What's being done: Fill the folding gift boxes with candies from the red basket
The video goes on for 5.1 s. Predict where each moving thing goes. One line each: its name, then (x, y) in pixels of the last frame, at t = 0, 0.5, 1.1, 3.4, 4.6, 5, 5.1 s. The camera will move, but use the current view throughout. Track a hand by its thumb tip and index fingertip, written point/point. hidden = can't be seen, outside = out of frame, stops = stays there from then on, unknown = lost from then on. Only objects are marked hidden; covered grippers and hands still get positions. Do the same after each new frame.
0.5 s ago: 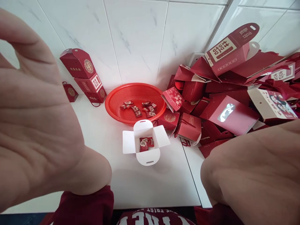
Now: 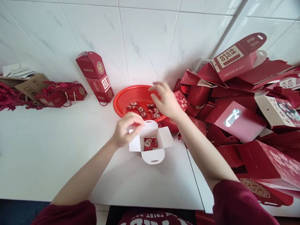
left hand: (143, 128)/(144, 127) (144, 156)/(142, 149) (148, 160)/(141, 150) (147, 160)/(141, 151) (135, 140)/(136, 129) (124, 140)/(127, 138) (127, 143)/(130, 136)
right hand: (155, 95)/(150, 90) (151, 111)/(152, 109) (151, 111)/(153, 109) unknown

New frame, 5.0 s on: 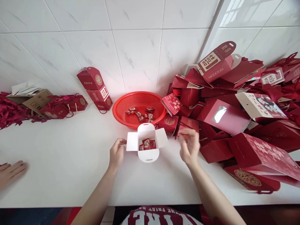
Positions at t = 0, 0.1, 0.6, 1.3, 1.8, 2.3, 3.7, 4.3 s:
red gift box with white interior: (147, 142) (147, 142) (149, 141) (150, 148) (149, 148) (116, 143) (98, 111) (100, 107)
left hand: (124, 144)/(126, 141) (127, 146)/(129, 140) (145, 157)/(147, 145) (145, 153)/(144, 139) (150, 159)/(148, 144) (118, 148)/(114, 139) (103, 109)/(95, 106) (107, 106)/(92, 98)
right hand: (178, 136)/(176, 132) (174, 137)/(174, 131) (156, 152)/(157, 134) (157, 147)/(155, 135) (157, 144)/(151, 143) (154, 154)/(149, 148) (154, 157)/(148, 153) (154, 157)/(148, 151)

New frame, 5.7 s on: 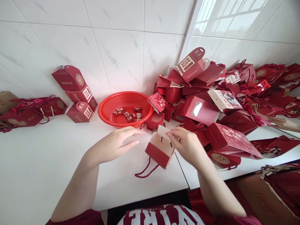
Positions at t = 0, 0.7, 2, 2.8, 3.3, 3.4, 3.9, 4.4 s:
red gift box with cord handles: (161, 148) (137, 150) (141, 147) (141, 150) (140, 146) (140, 145) (134, 146) (135, 144)
left hand: (138, 140)/(143, 134) (123, 147)/(120, 150) (143, 164)/(136, 137) (141, 162)/(137, 134) (141, 160)/(134, 134) (141, 160)/(135, 135) (134, 157)/(131, 136) (135, 156)/(132, 136)
right hand: (169, 133)/(166, 136) (148, 145)/(152, 144) (144, 163)/(145, 132) (146, 160)/(140, 139) (145, 161)/(148, 129) (144, 160)/(147, 129) (152, 148)/(145, 138) (164, 144)/(160, 150)

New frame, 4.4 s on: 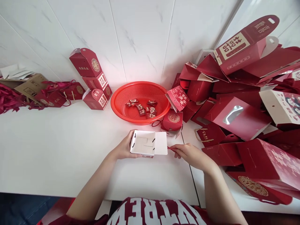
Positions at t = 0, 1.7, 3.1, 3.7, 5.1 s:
red gift box with cord handles: (144, 143) (148, 142) (149, 143) stops
large dark red wrapped candy: hidden hidden (143, 112) (151, 127) (150, 146)
right hand: (177, 150)/(172, 154) (153, 157)/(154, 135) stops

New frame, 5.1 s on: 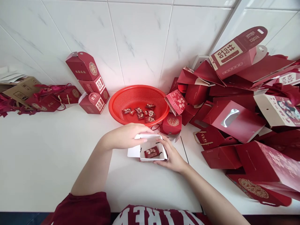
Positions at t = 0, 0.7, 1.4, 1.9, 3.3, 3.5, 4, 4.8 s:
small bright red wrapped candy: (127, 111) (127, 111) (127, 111) (127, 111) (133, 111) (133, 111) (134, 98) (148, 125)
left hand: (147, 143)/(156, 137) (139, 121)/(144, 122) (123, 109)/(128, 110) (125, 110)/(129, 110) (135, 114)/(131, 112) (133, 115)/(130, 112) (139, 102)/(136, 100) (146, 126)/(150, 131)

